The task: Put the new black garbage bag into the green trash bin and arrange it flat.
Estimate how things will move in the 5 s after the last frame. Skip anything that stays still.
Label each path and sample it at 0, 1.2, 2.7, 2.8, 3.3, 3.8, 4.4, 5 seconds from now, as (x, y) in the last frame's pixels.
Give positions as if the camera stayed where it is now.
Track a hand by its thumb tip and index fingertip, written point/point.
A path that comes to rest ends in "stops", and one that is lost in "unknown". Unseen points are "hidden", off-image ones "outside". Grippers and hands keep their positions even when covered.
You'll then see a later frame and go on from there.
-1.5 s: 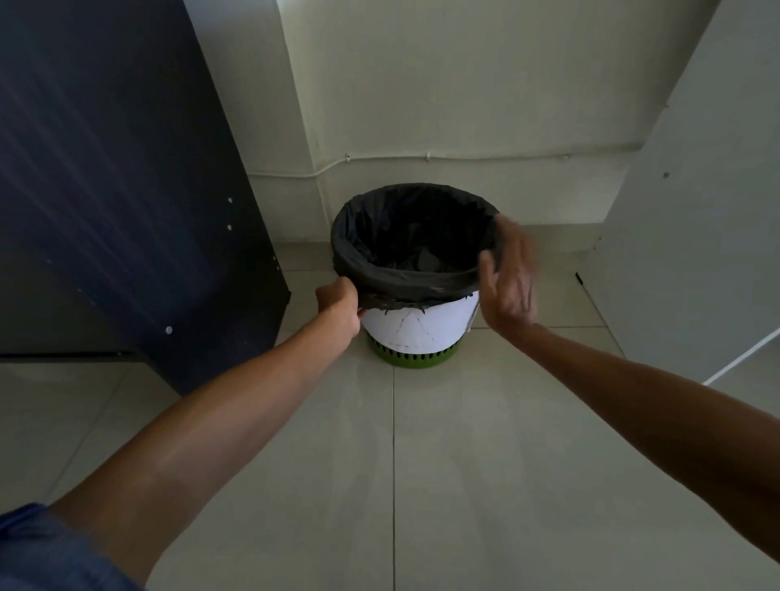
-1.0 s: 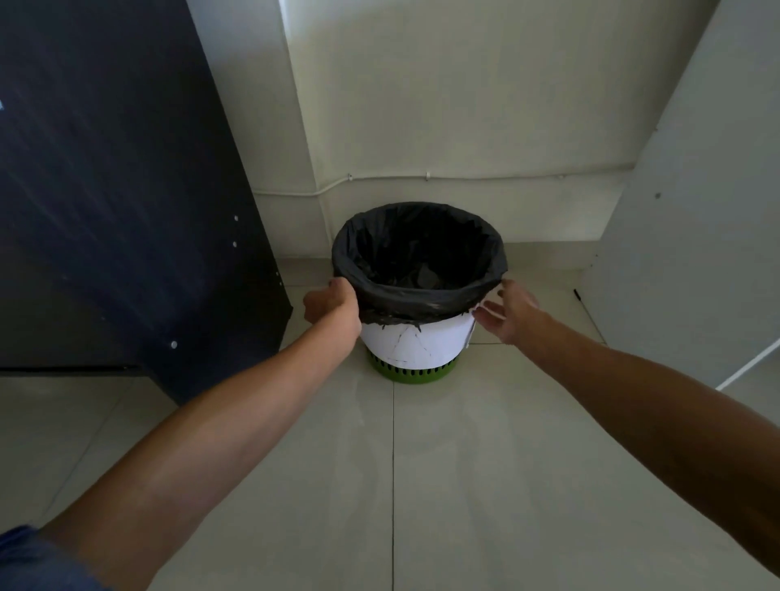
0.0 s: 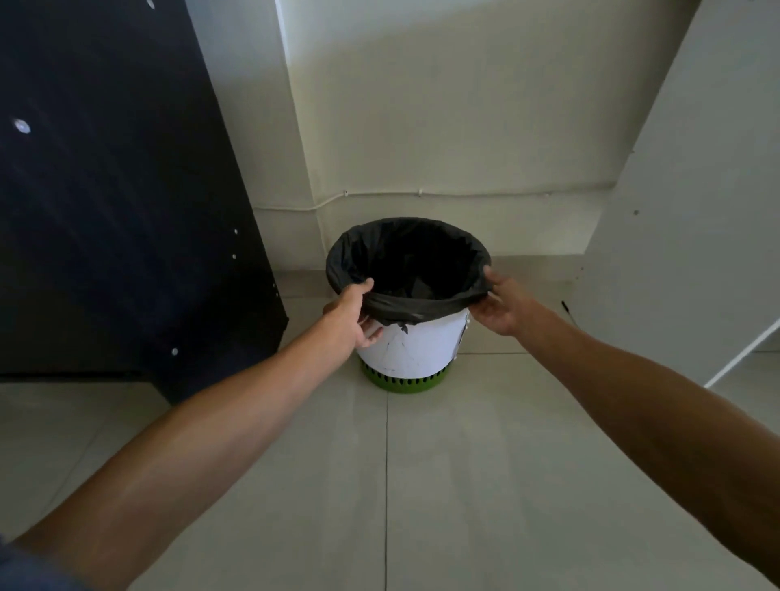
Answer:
black garbage bag: (408, 268) (403, 268) (393, 268) (392, 268) (391, 267) (388, 266) (381, 265) (386, 269)
green trash bin wrapped in white paper: (407, 347) (403, 346) (397, 349) (397, 349) (403, 353) (398, 348) (386, 344) (391, 349)
left hand: (378, 283)/(371, 301) (369, 291)/(364, 300) (380, 310)/(377, 312) (378, 309)/(374, 310) (394, 316)/(397, 314) (378, 306)/(372, 307) (355, 301)/(346, 298) (371, 304)/(364, 307)
right hand: (479, 273)/(470, 283) (454, 293)/(450, 293) (449, 288)/(445, 296) (448, 290)/(444, 297) (444, 287)/(440, 303) (443, 283)/(431, 308) (433, 284)/(436, 292) (427, 289)/(436, 310)

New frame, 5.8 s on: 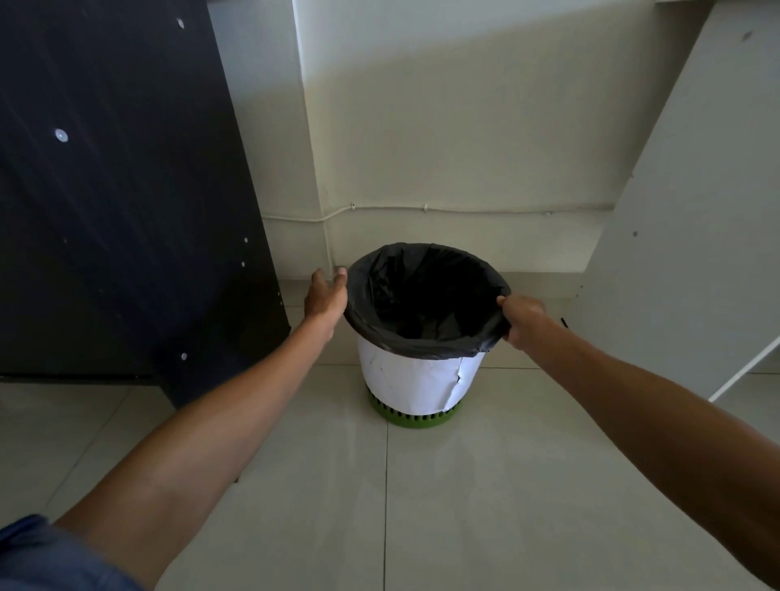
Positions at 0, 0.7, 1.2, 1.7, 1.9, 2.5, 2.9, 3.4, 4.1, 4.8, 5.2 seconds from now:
black garbage bag: (427, 299) (427, 325) (424, 327) (423, 331) (421, 330) (418, 331) (417, 331) (419, 332) (415, 317) (419, 321) (421, 324)
green trash bin wrapped in white paper: (418, 379) (417, 412) (415, 416) (414, 420) (411, 418) (407, 420) (407, 421) (408, 421) (407, 401) (412, 408) (412, 411)
left hand: (342, 269)/(319, 268) (350, 287)/(358, 272) (364, 279)/(370, 270) (356, 287)/(370, 267) (354, 286)/(364, 264) (352, 279)/(369, 263) (354, 279)/(370, 263) (355, 279)/(371, 263) (343, 281)/(344, 273) (343, 292)/(346, 297) (339, 298)/(344, 299)
right hand: (493, 300)/(497, 303) (491, 291)/(485, 301) (483, 280)/(485, 295) (472, 272)/(479, 294) (472, 276)/(477, 295) (463, 280)/(461, 294) (464, 281)/(461, 295) (448, 265)/(461, 283) (472, 275)/(471, 289) (481, 296)/(480, 301) (481, 291)/(480, 297)

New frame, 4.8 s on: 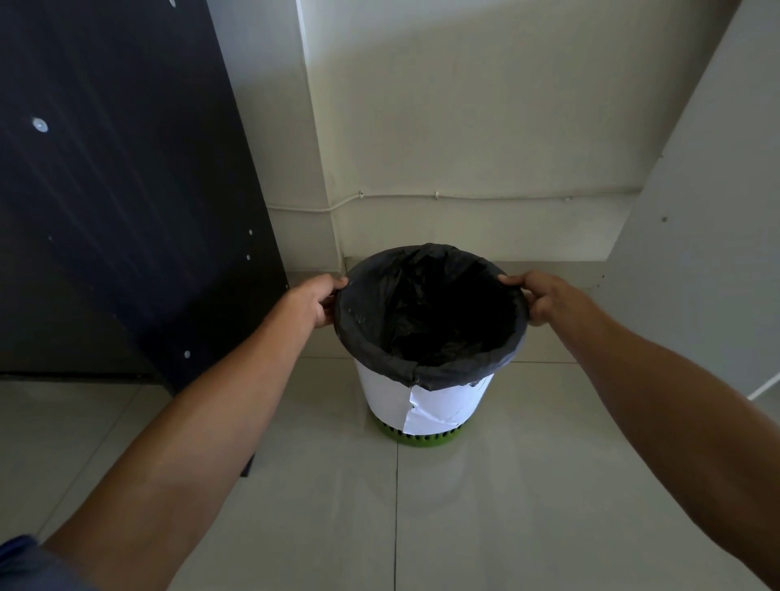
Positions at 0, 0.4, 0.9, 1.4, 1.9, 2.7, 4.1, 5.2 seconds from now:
black garbage bag: (430, 316) (432, 319) (431, 322) (429, 330) (426, 346) (424, 354) (423, 358) (418, 365)
green trash bin wrapped in white paper: (423, 406) (423, 410) (422, 413) (421, 423) (416, 439) (416, 452) (414, 458) (417, 417)
left hand: (351, 286)/(354, 291) (346, 292)/(351, 293) (359, 289)/(357, 292) (361, 280)/(364, 291) (358, 285)/(361, 294) (356, 286)/(363, 292) (396, 266)/(377, 280) (398, 272)/(391, 272)
right hand: (496, 288)/(495, 294) (496, 283)/(495, 290) (489, 269)/(491, 289) (490, 275)/(484, 277) (469, 273)/(464, 273) (458, 276)/(451, 272) (441, 271)/(443, 283) (416, 276)/(425, 280)

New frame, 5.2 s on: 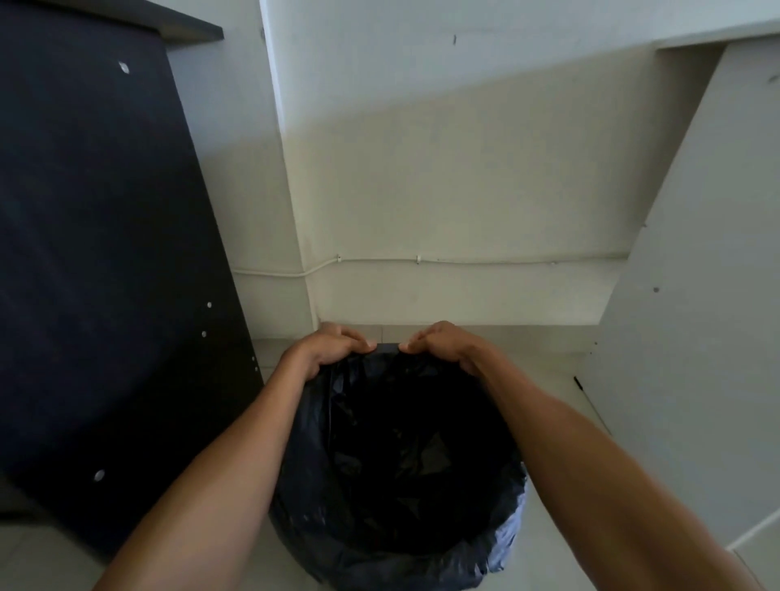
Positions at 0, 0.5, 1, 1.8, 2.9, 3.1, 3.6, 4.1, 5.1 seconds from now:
black garbage bag: (400, 463) (396, 452) (398, 443) (404, 406) (402, 407) (411, 403) (407, 394) (402, 387) (405, 422)
green trash bin wrapped in white paper: (400, 536) outside (390, 586) (392, 524) (400, 428) (409, 421) (406, 407) (401, 400) (399, 421)
left hand: (376, 349)/(369, 348) (321, 361)/(315, 386) (311, 365)/(297, 384) (288, 369)/(272, 378) (296, 369)/(302, 371) (299, 391)/(306, 388) (309, 372)/(317, 381) (308, 366)/(291, 363) (295, 431)/(282, 382)
right hand: (397, 355)/(407, 358) (442, 362)/(465, 392) (474, 372)/(478, 391) (479, 364)/(474, 382) (495, 367)/(500, 414) (500, 358)/(504, 400) (516, 364)/(502, 398) (467, 378)/(499, 365) (383, 493)/(395, 487)

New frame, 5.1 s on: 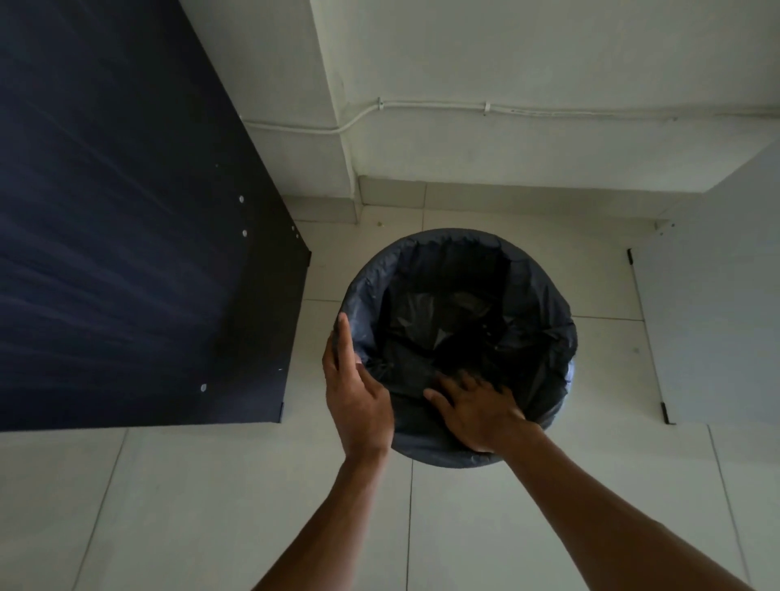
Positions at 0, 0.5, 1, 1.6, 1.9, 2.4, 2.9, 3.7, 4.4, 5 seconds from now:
black garbage bag: (456, 345) (461, 368) (436, 364) (434, 379) (434, 391) (445, 367) (453, 363) (446, 362) (443, 359) (433, 355)
green trash bin wrapped in white paper: (453, 359) (458, 381) (435, 380) (433, 395) (433, 408) (444, 383) (450, 378) (443, 376) (439, 373) (431, 369)
left hand: (357, 358)/(341, 316) (351, 355)/(334, 316) (334, 375)/(325, 328) (341, 369)/(313, 326) (327, 379)/(314, 333) (357, 366)/(343, 292) (345, 321)/(341, 315) (346, 362)/(350, 368) (345, 379)/(348, 380) (293, 375)/(326, 403)
right hand: (432, 397)/(439, 379) (412, 398)/(418, 388) (393, 407)/(390, 398) (363, 431)/(371, 425) (383, 460)/(384, 426) (451, 424)/(449, 379) (587, 349)/(553, 375) (555, 355)/(537, 373) (554, 376)/(541, 389) (561, 328)/(538, 346)

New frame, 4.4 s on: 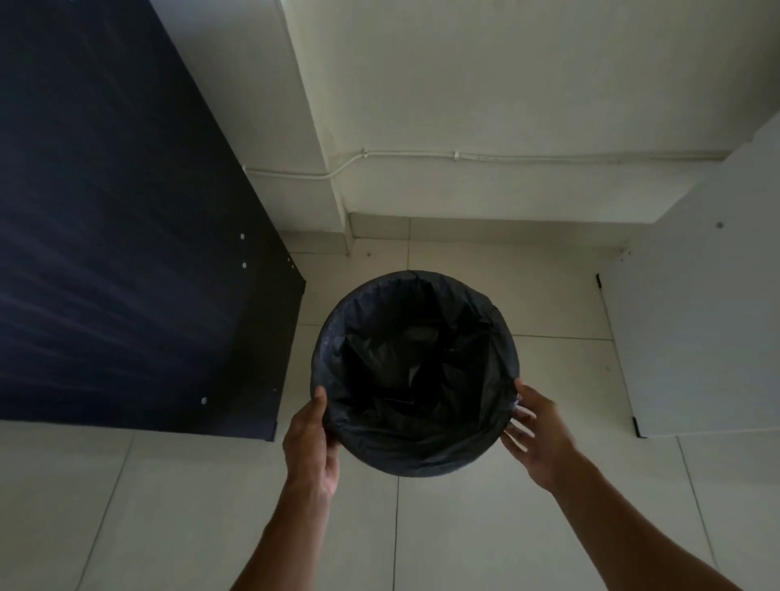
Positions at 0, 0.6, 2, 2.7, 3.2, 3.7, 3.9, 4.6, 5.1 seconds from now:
black garbage bag: (416, 373) (408, 369) (399, 366) (401, 357) (405, 356) (405, 352) stops
green trash bin wrapped in white paper: (414, 386) (408, 384) (399, 379) (404, 374) (407, 374) stops
left hand: (329, 391)/(332, 393) (283, 388)/(313, 415) (317, 335)/(318, 333) (315, 327)/(323, 324) (306, 298)/(320, 315) (336, 283)/(340, 292) (346, 267)/(345, 275) (356, 265)/(357, 273) (365, 256)/(368, 268)
right hand: (513, 386)/(503, 399) (517, 344)/(501, 361) (489, 328)/(487, 341) (487, 330)/(485, 339) (487, 318)/(475, 329) (465, 289)/(472, 310) (465, 267)/(467, 298) (446, 266)/(457, 289) (447, 250)/(450, 283)

